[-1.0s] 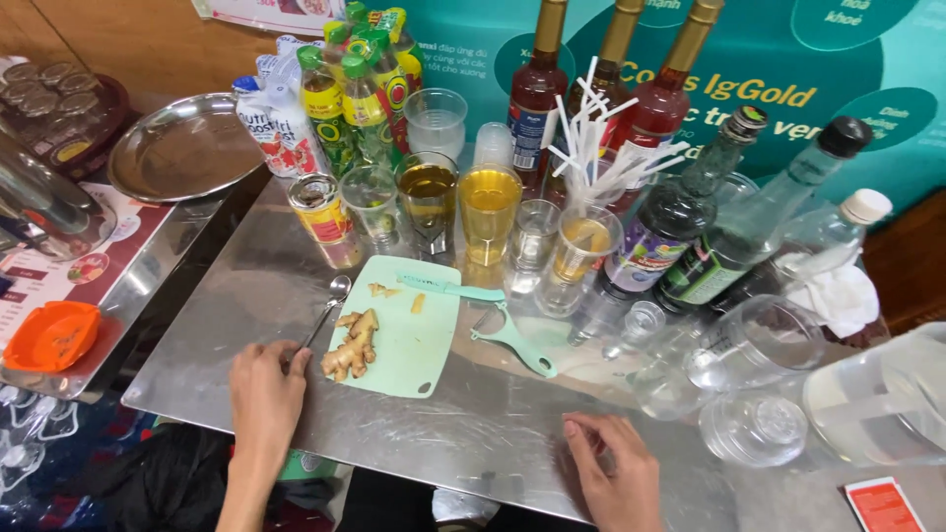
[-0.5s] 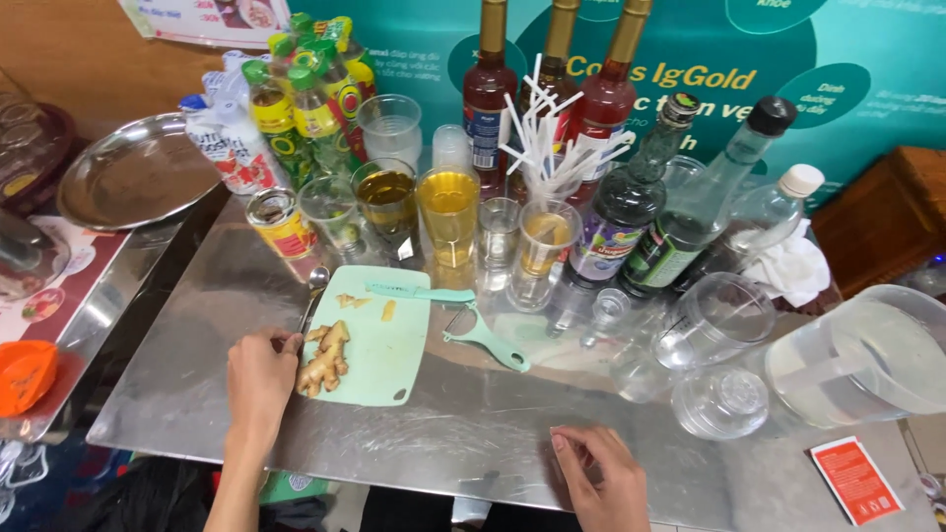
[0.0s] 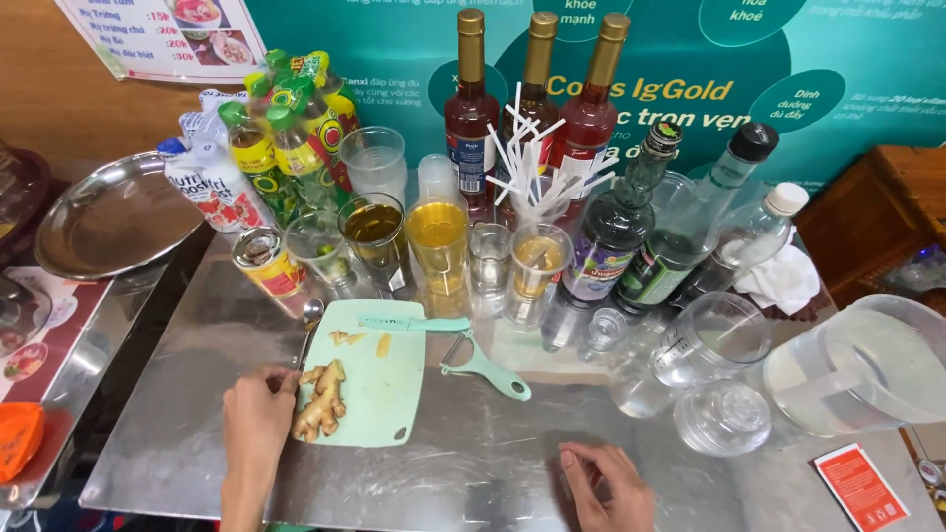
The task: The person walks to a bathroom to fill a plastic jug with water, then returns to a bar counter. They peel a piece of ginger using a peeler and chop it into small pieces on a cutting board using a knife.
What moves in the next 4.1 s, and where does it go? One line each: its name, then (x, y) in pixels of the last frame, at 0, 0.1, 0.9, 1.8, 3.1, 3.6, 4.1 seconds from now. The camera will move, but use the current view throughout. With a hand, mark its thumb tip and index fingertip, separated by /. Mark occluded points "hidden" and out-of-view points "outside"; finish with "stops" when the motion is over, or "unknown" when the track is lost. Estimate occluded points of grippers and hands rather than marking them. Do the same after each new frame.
left hand: (289, 380)/(295, 380) (290, 379)/(292, 380) (383, 407)/(376, 420) (468, 459)/(481, 464) (477, 477)/(484, 487) (479, 485)/(485, 488) (482, 493)/(489, 486)
right hand: (566, 457)/(559, 452) (561, 451)/(554, 444) (567, 456)/(563, 449) (677, 405)/(699, 398) (655, 324)/(768, 318) (660, 318)/(759, 310) (517, 238)/(530, 232)

